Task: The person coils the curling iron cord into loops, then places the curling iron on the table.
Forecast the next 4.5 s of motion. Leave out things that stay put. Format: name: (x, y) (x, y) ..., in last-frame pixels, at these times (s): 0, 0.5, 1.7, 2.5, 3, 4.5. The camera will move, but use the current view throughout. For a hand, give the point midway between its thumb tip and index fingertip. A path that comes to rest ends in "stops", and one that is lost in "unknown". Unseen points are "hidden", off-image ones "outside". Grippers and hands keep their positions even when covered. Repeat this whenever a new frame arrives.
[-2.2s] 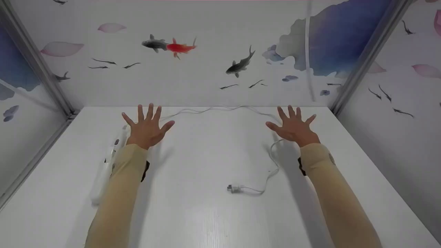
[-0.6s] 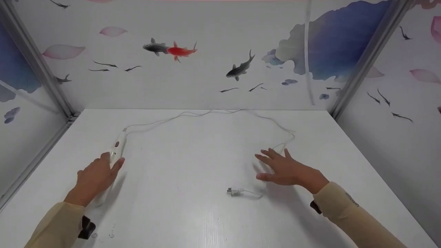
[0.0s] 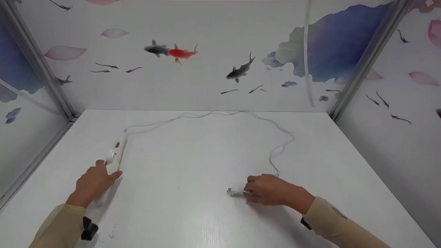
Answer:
white curling iron: (113, 163) (113, 163) (120, 153) (127, 150) (141, 149) (170, 141)
white power cord with plug: (252, 114) (251, 114) (253, 112) (257, 112) (266, 112) (270, 114)
left hand: (117, 170) (116, 173) (118, 162) (130, 155) (142, 155) (167, 147)
right hand: (250, 198) (256, 198) (294, 186) (322, 169) (321, 167) (231, 149)

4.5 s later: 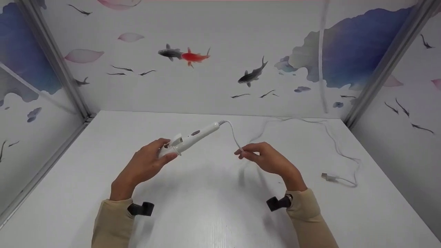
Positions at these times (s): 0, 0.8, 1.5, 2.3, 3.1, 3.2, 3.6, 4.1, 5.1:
white curling iron: (181, 144) (180, 142) (202, 159) (195, 159) (196, 163) (199, 166) (203, 173) (195, 160) (190, 154)
white power cord with plug: (283, 119) (287, 123) (288, 122) (288, 123) (287, 124) (286, 125) (287, 126) (282, 132) (278, 140)
left hand: (178, 150) (179, 148) (198, 163) (193, 161) (191, 166) (194, 169) (200, 175) (191, 162) (188, 157)
right hand: (241, 154) (239, 157) (236, 157) (231, 157) (234, 169) (236, 167) (235, 162) (228, 154) (228, 164)

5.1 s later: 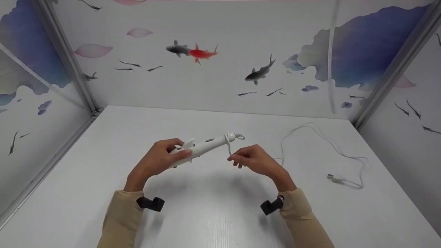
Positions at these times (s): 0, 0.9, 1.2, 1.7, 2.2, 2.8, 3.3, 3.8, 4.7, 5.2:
white curling iron: (196, 150) (209, 166) (205, 156) (200, 149) (200, 149) (209, 166) (212, 173) (203, 156) (203, 156) (213, 173)
white power cord with plug: (284, 139) (285, 140) (283, 138) (279, 138) (275, 143) (278, 146) (281, 147) (293, 156) (292, 167) (302, 171)
left hand: (194, 153) (204, 168) (201, 157) (197, 152) (197, 152) (202, 170) (206, 177) (199, 159) (199, 161) (209, 175)
right hand: (233, 161) (238, 153) (235, 151) (236, 152) (237, 162) (243, 162) (239, 160) (232, 157) (239, 171) (241, 166)

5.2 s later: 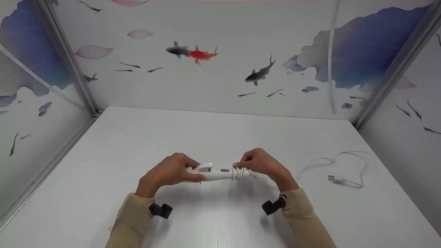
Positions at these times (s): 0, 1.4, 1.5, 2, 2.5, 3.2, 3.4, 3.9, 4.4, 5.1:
white curling iron: (213, 174) (208, 152) (208, 152) (215, 165) (222, 177) (214, 158) (208, 150) (207, 147) (216, 164) (226, 177)
white power cord with plug: (302, 172) (230, 147) (230, 146) (241, 162) (246, 177) (228, 152) (227, 140) (226, 138) (240, 159) (245, 175)
left hand: (209, 177) (204, 160) (204, 159) (211, 169) (216, 178) (209, 163) (205, 158) (204, 155) (212, 167) (218, 179)
right hand: (241, 167) (231, 165) (231, 166) (235, 170) (236, 167) (231, 158) (230, 156) (230, 165) (242, 167) (238, 161)

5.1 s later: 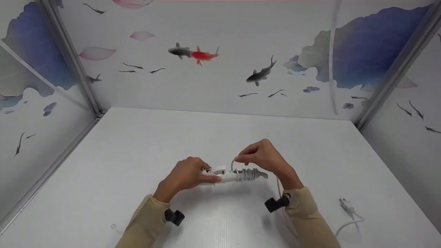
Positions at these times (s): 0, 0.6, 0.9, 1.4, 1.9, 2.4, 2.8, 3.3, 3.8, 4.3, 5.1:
white curling iron: (227, 176) (215, 150) (210, 145) (209, 144) (221, 159) (228, 174) (222, 160) (216, 149) (208, 138) (225, 159) (230, 171)
white power cord with plug: (246, 174) (235, 142) (229, 135) (228, 134) (243, 155) (248, 174) (235, 157) (233, 140) (225, 126) (246, 157) (249, 171)
left hand: (220, 178) (210, 156) (206, 150) (207, 150) (217, 162) (221, 173) (217, 164) (210, 153) (205, 144) (219, 162) (224, 175)
right hand: (239, 160) (235, 154) (236, 155) (237, 164) (241, 159) (241, 160) (236, 153) (233, 148) (237, 159) (246, 159) (242, 154)

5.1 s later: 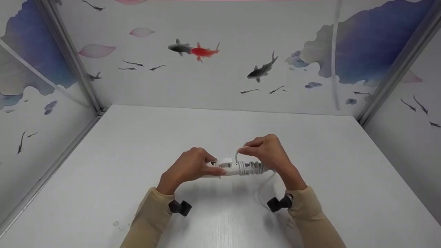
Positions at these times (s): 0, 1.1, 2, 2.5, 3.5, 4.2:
white curling iron: (232, 169) (221, 142) (210, 135) (226, 158) (227, 165) (223, 165)
white power cord with plug: (251, 168) (239, 134) (228, 120) (247, 154) (242, 162) (235, 164)
left hand: (226, 172) (217, 148) (208, 141) (221, 161) (222, 169) (219, 166)
right hand: (243, 151) (239, 149) (243, 160) (248, 150) (239, 152) (233, 155)

